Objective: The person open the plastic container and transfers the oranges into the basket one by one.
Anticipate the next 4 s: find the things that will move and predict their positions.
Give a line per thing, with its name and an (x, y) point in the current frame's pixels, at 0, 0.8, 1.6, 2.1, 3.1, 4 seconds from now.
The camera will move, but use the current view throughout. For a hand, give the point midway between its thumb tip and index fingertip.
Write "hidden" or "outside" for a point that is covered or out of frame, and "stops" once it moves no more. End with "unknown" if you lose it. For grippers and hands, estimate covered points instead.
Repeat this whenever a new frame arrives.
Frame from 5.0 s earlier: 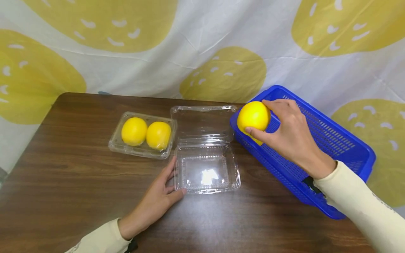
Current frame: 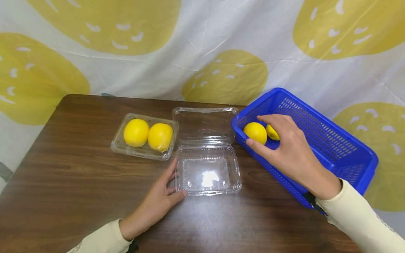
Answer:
clear plastic clamshell container: (206, 154) (206, 155) (207, 155) (205, 146) (202, 124) (203, 120)
left hand: (186, 171) (186, 171) (185, 159) (186, 153) (190, 172) (188, 175)
right hand: (252, 131) (230, 170) (230, 159) (227, 149) (221, 129) (222, 144)

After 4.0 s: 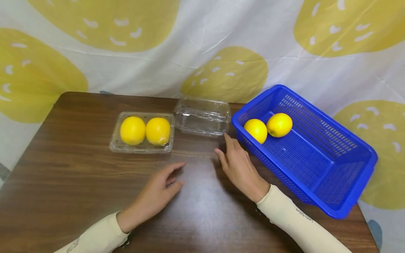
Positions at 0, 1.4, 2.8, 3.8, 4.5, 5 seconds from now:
clear plastic clamshell container with two oranges: (142, 132) (145, 133) (151, 161) (157, 170) (157, 170) (162, 172)
left hand: (188, 170) (152, 140) (157, 167) (164, 178) (164, 179) (169, 180)
right hand: (223, 140) (221, 150) (212, 160) (194, 183) (196, 167) (192, 178)

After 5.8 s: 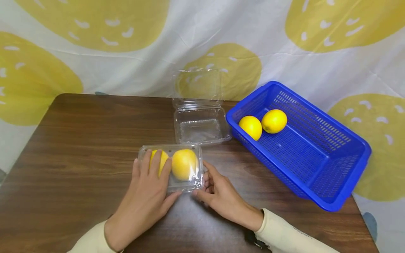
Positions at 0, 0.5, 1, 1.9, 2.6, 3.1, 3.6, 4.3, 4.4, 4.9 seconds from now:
left hand: (180, 174) (200, 173) (202, 172) (203, 165) (206, 166) (206, 166) (206, 165) (207, 165) (208, 166) (198, 170)
right hand: (198, 173) (201, 169) (205, 170) stops

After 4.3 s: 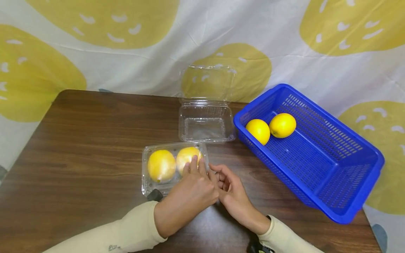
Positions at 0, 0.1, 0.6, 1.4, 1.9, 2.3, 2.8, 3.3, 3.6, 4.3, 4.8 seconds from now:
left hand: (213, 168) (213, 169) (203, 173) (195, 174) (186, 177) (178, 175) (167, 173) (164, 176) (164, 177) (161, 178) (161, 179)
right hand: (210, 174) (210, 174) (211, 173) (211, 174) (211, 173) (211, 174) (211, 174) (211, 174) (211, 174) (212, 174) (208, 182)

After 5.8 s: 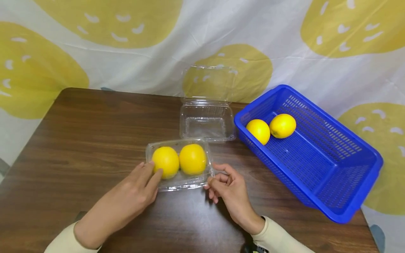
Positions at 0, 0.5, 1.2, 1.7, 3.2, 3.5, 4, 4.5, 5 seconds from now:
left hand: (162, 174) (161, 164) (148, 130) (147, 121) (153, 134) (155, 134) (152, 134) (146, 135) (144, 153)

